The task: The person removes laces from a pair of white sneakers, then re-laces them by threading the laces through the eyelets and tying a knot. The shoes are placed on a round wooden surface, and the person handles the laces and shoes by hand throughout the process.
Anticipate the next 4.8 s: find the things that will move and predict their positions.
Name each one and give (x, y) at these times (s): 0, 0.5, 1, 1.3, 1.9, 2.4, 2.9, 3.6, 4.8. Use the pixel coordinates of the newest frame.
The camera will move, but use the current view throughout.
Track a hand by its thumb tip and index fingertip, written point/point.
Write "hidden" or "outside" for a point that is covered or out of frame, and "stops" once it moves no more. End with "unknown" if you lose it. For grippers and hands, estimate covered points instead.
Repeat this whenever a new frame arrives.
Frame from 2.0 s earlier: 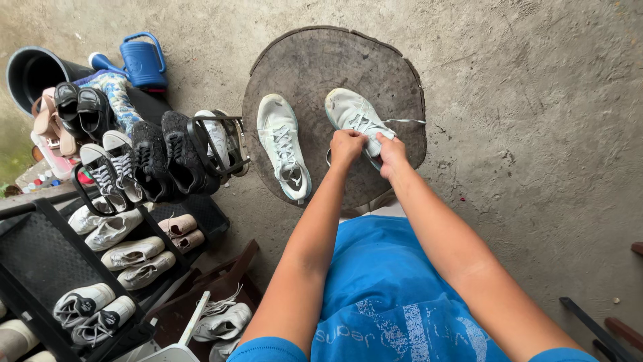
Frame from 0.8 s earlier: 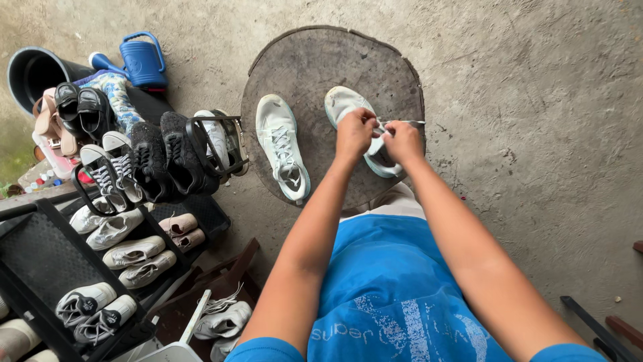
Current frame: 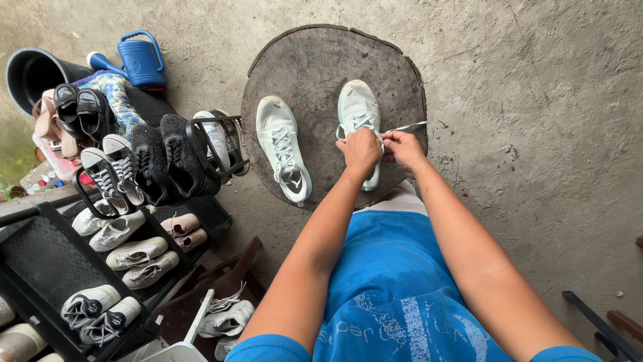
white sneaker: (360, 131) (366, 136) (362, 139) (357, 142) (361, 147) (360, 150) (361, 150) (363, 157) (364, 160)
white shoelace: (378, 133) (379, 147) (371, 143) (378, 149) (371, 148) (370, 152) (370, 150) (369, 155) (382, 209)
left hand: (377, 138)/(374, 143) (355, 153)/(347, 136) (353, 154)/(339, 147) (349, 157)/(335, 155) (350, 164)/(337, 148) (352, 167)/(343, 151) (353, 170)/(351, 151) (350, 186)/(357, 173) (369, 189)/(348, 174)
right hand: (384, 140)/(378, 138) (412, 158)/(412, 157) (382, 156)/(384, 153) (433, 163)/(433, 157) (384, 154)/(386, 153) (378, 159)/(381, 155) (379, 155)/(378, 160) (377, 161)/(380, 158) (412, 191)/(405, 183)

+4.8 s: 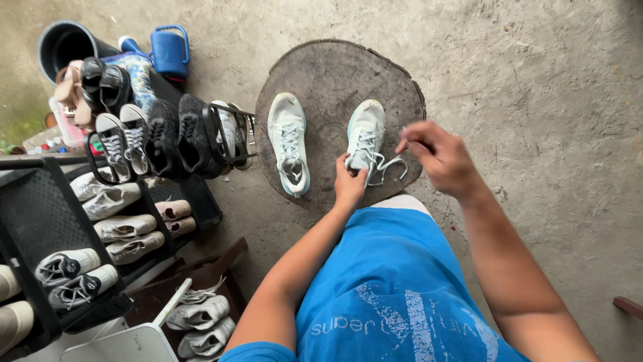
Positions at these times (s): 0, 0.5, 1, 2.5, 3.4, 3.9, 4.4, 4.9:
white sneaker: (364, 144) (377, 140) (376, 140) (383, 133) (382, 140) (385, 138) (395, 130) (393, 142)
white shoelace: (380, 159) (384, 145) (380, 144) (380, 144) (377, 143) (368, 143) (383, 139) (387, 151)
left hand: (365, 171)/(347, 157) (371, 152)/(344, 143) (372, 154)/(350, 146) (374, 154)/(364, 150) (368, 147)/(368, 155) (322, 128)/(318, 133) (389, 146)/(381, 144) (364, 160)/(363, 158)
right hand: (409, 142)/(403, 135) (388, 147)/(387, 146) (386, 148)/(387, 146) (376, 138)/(375, 136) (376, 147)/(384, 139) (386, 155)/(377, 141) (400, 149)/(405, 115) (402, 154)/(407, 134)

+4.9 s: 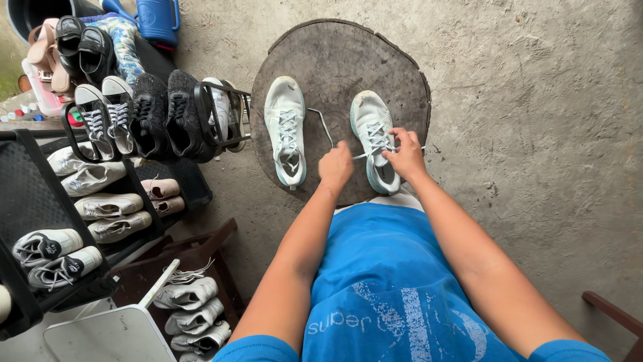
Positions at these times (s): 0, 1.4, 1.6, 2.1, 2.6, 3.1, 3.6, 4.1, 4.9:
white sneaker: (376, 141) (379, 140) (378, 142) (383, 144) (381, 157) (376, 157) (371, 150) (361, 149) (362, 152)
white shoelace: (370, 149) (376, 145) (375, 147) (382, 149) (396, 172) (392, 213) (375, 158) (366, 151) (363, 155)
left hand: (346, 156)/(345, 155) (367, 160)/(367, 145) (362, 161)/(359, 155) (367, 162)/(360, 165) (392, 180)/(394, 181) (370, 220)/(382, 213) (372, 165)/(369, 161) (370, 164)/(366, 165) (360, 169)/(354, 167)
right hand: (384, 155)/(391, 134) (388, 150)/(383, 142) (385, 153)/(384, 141) (394, 163)/(401, 152) (393, 180)/(390, 179) (390, 179)/(387, 171) (380, 172)/(392, 153) (377, 169)/(384, 152) (376, 169)/(375, 164)

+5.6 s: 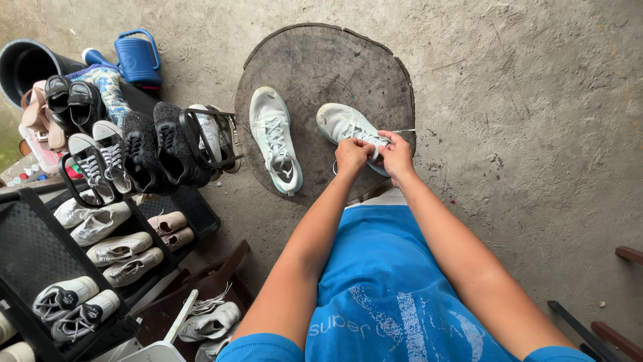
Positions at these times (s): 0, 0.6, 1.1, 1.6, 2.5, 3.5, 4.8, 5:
white shoelace: (366, 138) (372, 138) (382, 139) (373, 133) (371, 140) (378, 144) (376, 155) (380, 164)
left hand: (373, 147)/(368, 148) (371, 141)/(365, 138) (375, 136)/(375, 127) (373, 143)/(369, 137) (362, 156)/(365, 140) (358, 165)/(345, 155) (347, 171)/(339, 161) (342, 170)/(336, 161)
right hand: (379, 147)/(378, 133) (379, 146)/(384, 137) (388, 142)/(389, 142) (383, 143)/(381, 143) (389, 151)/(387, 152) (407, 144)/(405, 135) (393, 154)/(398, 150) (414, 174)/(418, 170)

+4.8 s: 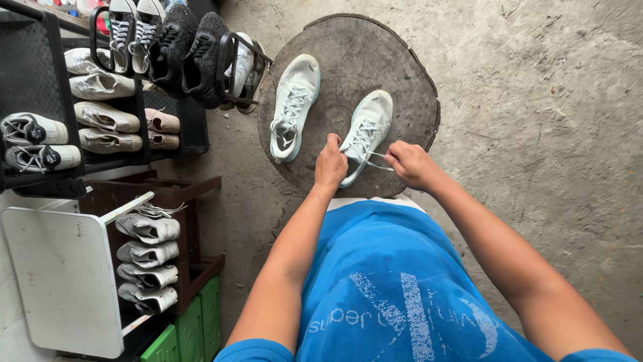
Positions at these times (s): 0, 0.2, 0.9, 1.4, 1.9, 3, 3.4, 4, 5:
white shoelace: (371, 151) (371, 155) (367, 157) (363, 146) (361, 143) (362, 144) (353, 141) (356, 145) (362, 154)
left hand: (338, 152)/(337, 140) (334, 149)/(334, 138) (353, 157)/(325, 137) (352, 156)/(331, 140) (350, 154)/(335, 140) (354, 151)/(351, 151) (343, 137)/(341, 138) (346, 150)/(344, 149) (318, 170)/(314, 161)
right hand: (385, 158)/(392, 158) (394, 179)/(400, 178) (385, 157)/(380, 145) (366, 159)/(367, 155) (365, 153)/(365, 155) (363, 152)/(362, 150) (356, 141)/(352, 139) (355, 150)/(357, 149) (372, 160)/(383, 135)

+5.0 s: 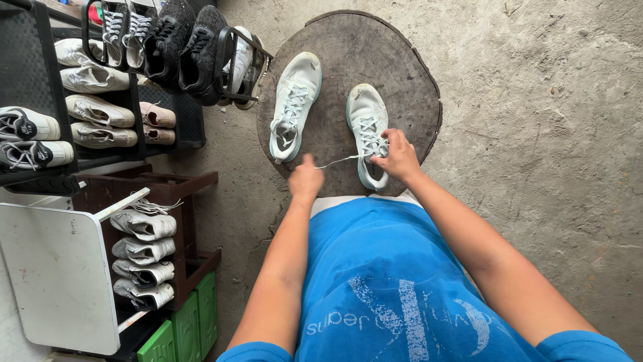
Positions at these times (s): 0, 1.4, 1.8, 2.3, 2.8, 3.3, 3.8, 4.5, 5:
white sneaker: (369, 136) (376, 138) (380, 137) (377, 135) (387, 141) (387, 141) (390, 149) (357, 158) (350, 150)
white shoelace: (361, 152) (377, 149) (379, 144) (376, 142) (391, 141) (410, 161) (395, 151) (356, 156) (354, 165)
left hand: (315, 168)/(311, 158) (364, 161)/(360, 158) (358, 157)/(357, 154) (364, 153)/(357, 154) (388, 150)/(383, 153) (408, 155)/(410, 161) (407, 133)/(403, 145) (350, 120)/(352, 127) (371, 143)/(366, 153)
right hand: (372, 159)/(385, 134) (395, 153)/(396, 156) (393, 153)/(397, 153) (388, 153)/(393, 146) (407, 158)/(400, 157) (437, 163)/(438, 147) (381, 172)/(391, 164) (362, 168)/(365, 166) (354, 174)/(353, 169)

